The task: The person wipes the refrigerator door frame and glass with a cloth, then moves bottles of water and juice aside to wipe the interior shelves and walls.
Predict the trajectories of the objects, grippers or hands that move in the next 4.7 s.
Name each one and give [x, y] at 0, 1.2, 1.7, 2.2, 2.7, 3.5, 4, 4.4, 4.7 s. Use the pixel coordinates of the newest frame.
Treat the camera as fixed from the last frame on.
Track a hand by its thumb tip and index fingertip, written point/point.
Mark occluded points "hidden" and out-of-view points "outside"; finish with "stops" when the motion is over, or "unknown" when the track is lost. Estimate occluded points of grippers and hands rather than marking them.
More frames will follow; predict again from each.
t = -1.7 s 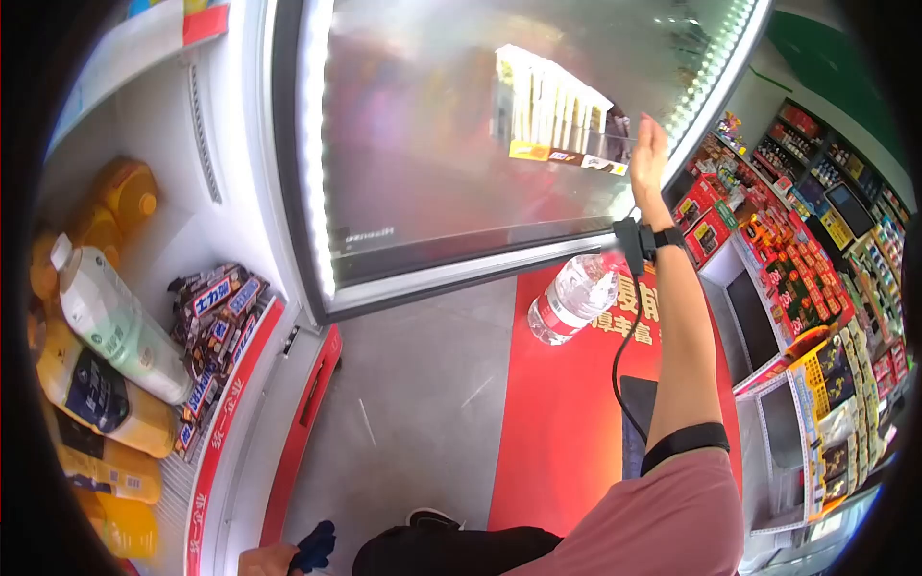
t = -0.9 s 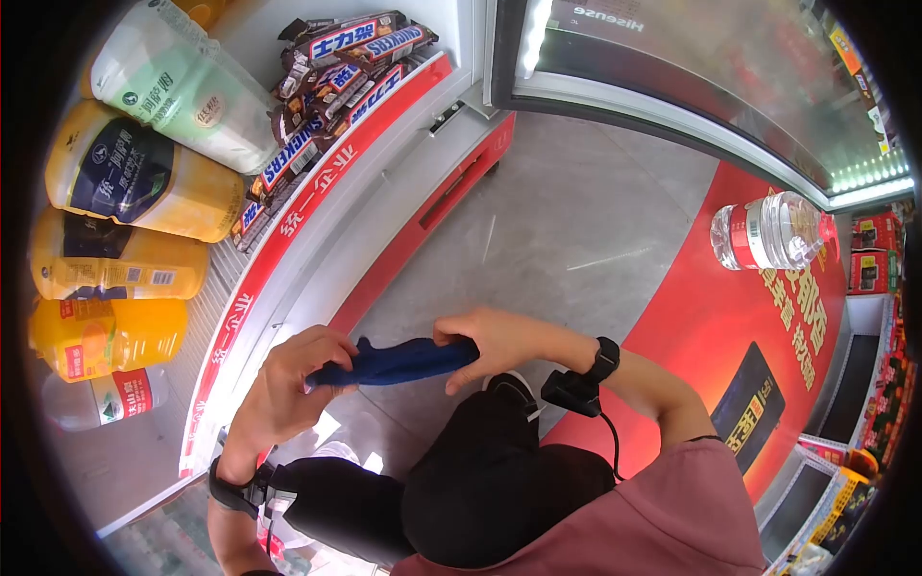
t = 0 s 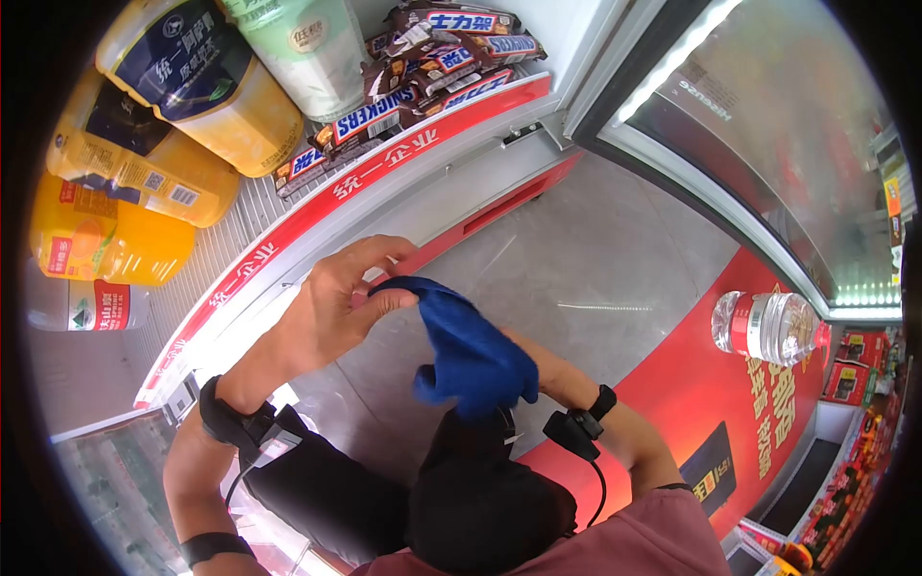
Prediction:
blue cleaning cloth: [468, 353] [528, 161] [528, 172] [525, 154] [539, 157] [561, 213] [569, 171] [557, 177] [563, 173]
left hand: [407, 295]/[406, 262] [280, 350]/[288, 335] stops
right hand: [471, 374]/[445, 351] [530, 156]/[539, 162] [542, 167]/[549, 171] [515, 137]/[518, 145] [525, 133]/[535, 146] [588, 204]/[590, 218] [565, 172]/[571, 185] [558, 178]/[566, 181] [562, 181]/[572, 187]

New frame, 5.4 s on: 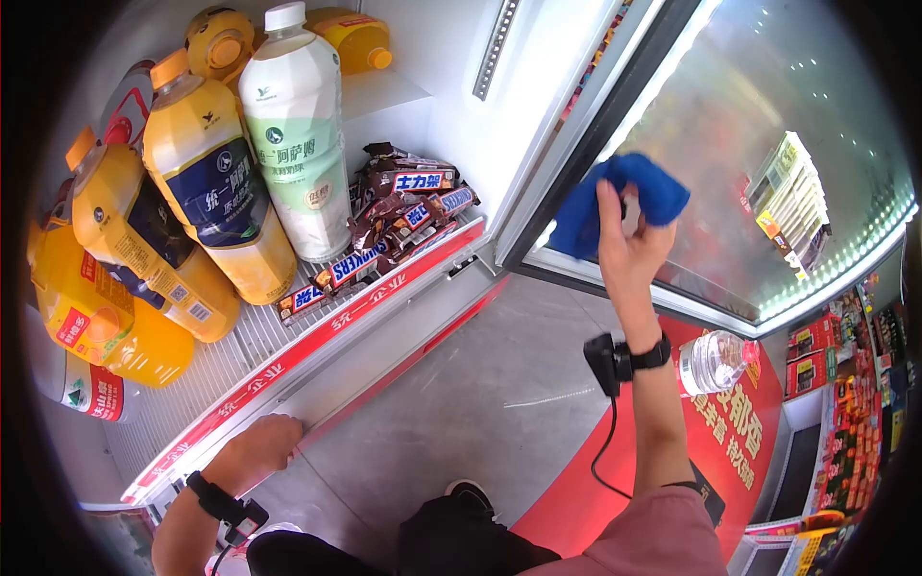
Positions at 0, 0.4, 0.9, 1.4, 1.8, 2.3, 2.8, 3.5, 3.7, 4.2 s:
blue cleaning cloth: [617, 199] [527, 256] [675, 30] [581, 210] [706, 173] [687, 264] [635, 287] [608, 290] [569, 289] [715, 320]
right hand: [598, 195]/[611, 177] [509, 283]/[507, 271] [659, 0]/outside [574, 218]/[583, 200] [675, 177]/[703, 165] [661, 262]/[677, 259] [621, 304]/[618, 287] [591, 311]/[602, 287] [572, 308]/[578, 287] [700, 331]/[712, 312]

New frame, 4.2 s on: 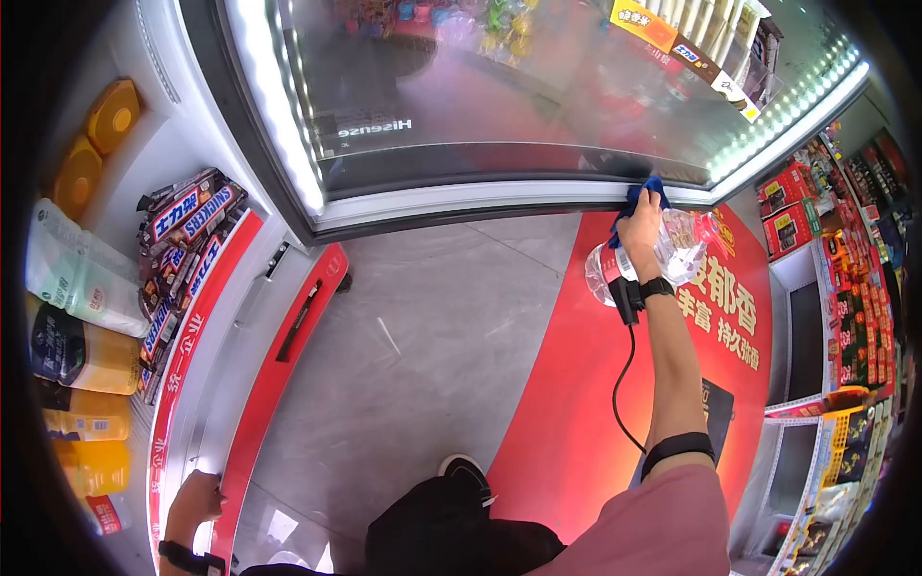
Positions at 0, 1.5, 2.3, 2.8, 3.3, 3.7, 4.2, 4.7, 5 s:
blue cleaning cloth: [643, 200] [315, 263] [597, 204] [614, 208] [730, 243] [730, 235] [730, 223] [730, 211] [678, 200]
left hand: [219, 501]/[215, 498] [226, 470]/[215, 453] [229, 460]/[223, 439] [234, 412]/[239, 399] stops
right hand: [626, 219]/[636, 191] [339, 262]/[322, 235] [603, 226]/[596, 203] [619, 215]/[624, 192] [742, 233]/[744, 222] [668, 266]/[660, 260] [656, 286]/[653, 280] [729, 218]/[729, 204] [691, 190]/[686, 185]

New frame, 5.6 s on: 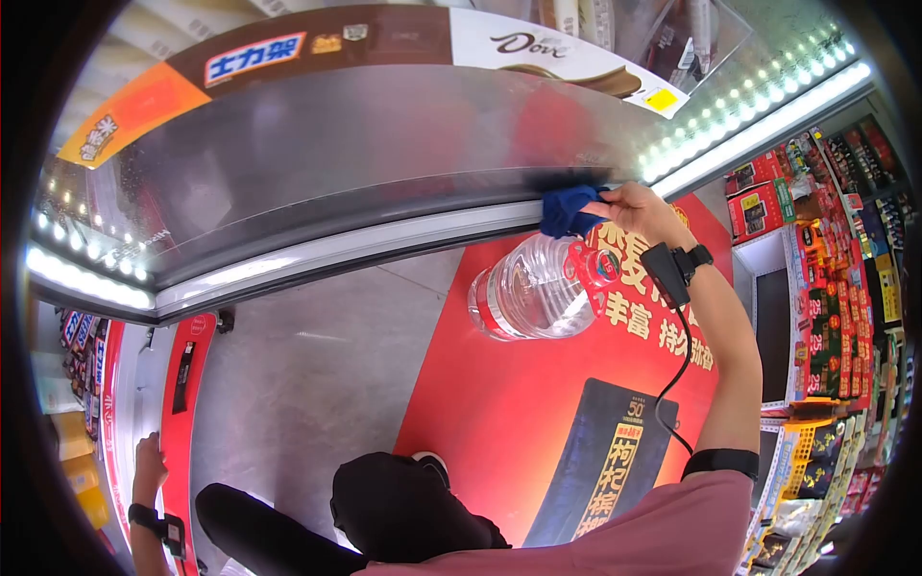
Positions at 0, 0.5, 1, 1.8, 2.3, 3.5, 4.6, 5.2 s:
blue cleaning cloth: [572, 210] [600, 217] [605, 221] [602, 218] [596, 224] [595, 216] [407, 355] [508, 243]
glass refrigerator door: [375, 101] [375, 101] [375, 101] [375, 101] [375, 101] [382, 94] [359, 93] [353, 98]
left hand: [157, 460]/[156, 440] [154, 458]/[156, 446] [155, 460]/[156, 447] [153, 460]/[154, 447] [154, 459]/[154, 447] [158, 269]/[165, 221] [159, 261]/[158, 219] [159, 249]/[163, 210]
right hand: [600, 188]/[588, 188] [607, 211]/[609, 215] [618, 230]/[622, 220] [609, 222]/[609, 215] [617, 222]/[614, 212] [599, 208]/[588, 209] [481, 310]/[471, 311] [499, 186]/[510, 213]

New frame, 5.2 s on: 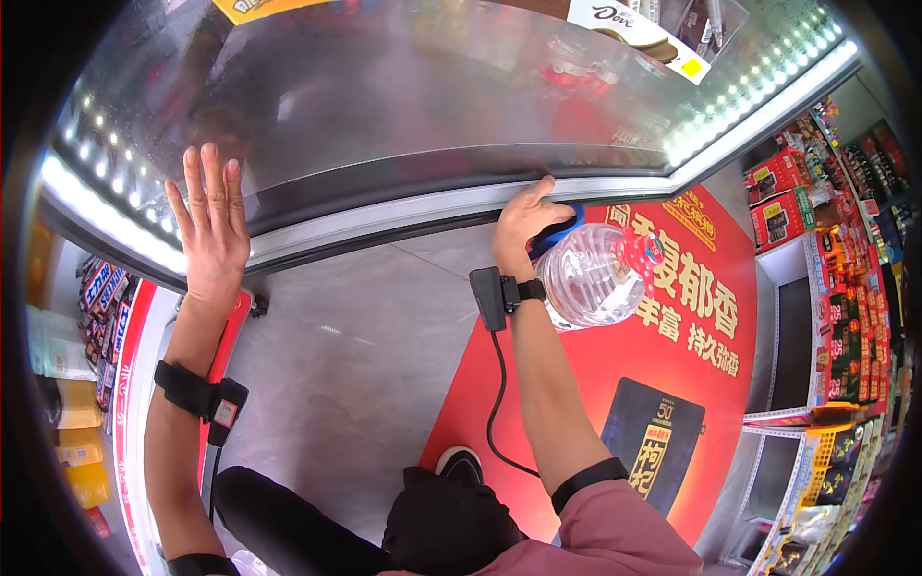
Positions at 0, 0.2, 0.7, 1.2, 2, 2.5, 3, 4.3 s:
blue cleaning cloth: [559, 230] [575, 216] [540, 239] [363, 270] hidden hidden hidden [658, 307]
glass refrigerator door: [425, 79] [421, 83] [435, 95] [437, 93] [419, 93] stops
left hand: [214, 201]/[232, 153] [215, 197]/[232, 149] [222, 204]/[226, 164] [224, 203]/[229, 163] [223, 369]/[214, 295] [254, 566]/[251, 538] [243, 542]/[239, 514] [368, 383]/[358, 347]
right hand: [553, 174]/[560, 204] [569, 167]/[583, 189] [490, 211]/[531, 231] [316, 278]/[336, 266] [421, 230]/[403, 214] [274, 242]/[247, 241] [565, 221]/[558, 200] [663, 282]/[642, 275]

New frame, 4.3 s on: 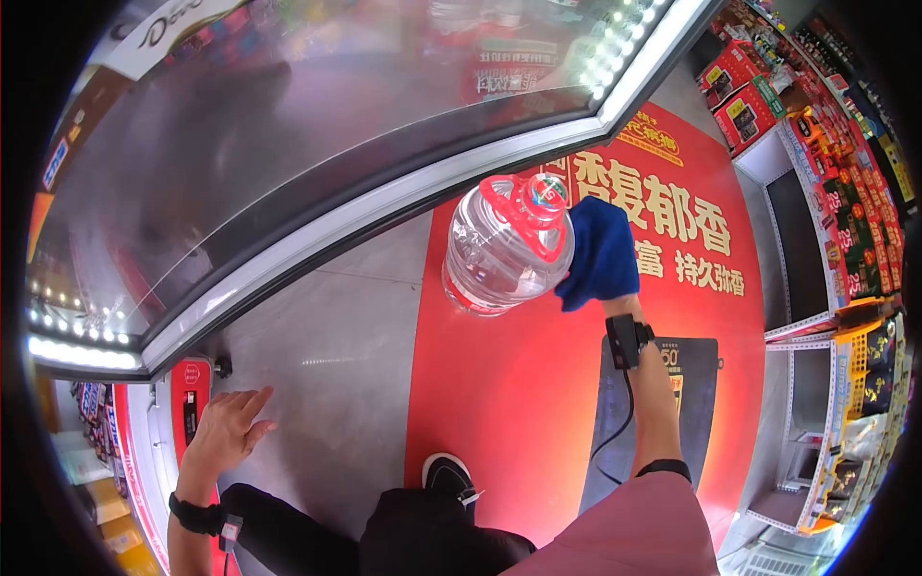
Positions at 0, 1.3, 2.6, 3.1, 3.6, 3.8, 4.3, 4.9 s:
blue cleaning cloth: [599, 253] [593, 170] [196, 455] [132, 497] [161, 557] outside [153, 575] hidden
left hand: [276, 426]/[264, 393] [243, 530]/[238, 519] outside unknown
right hand: [593, 222]/[571, 220] [625, 142]/[583, 138] [172, 417]/[181, 437] [99, 468]/[113, 480] [140, 542]/[153, 553] outside unknown

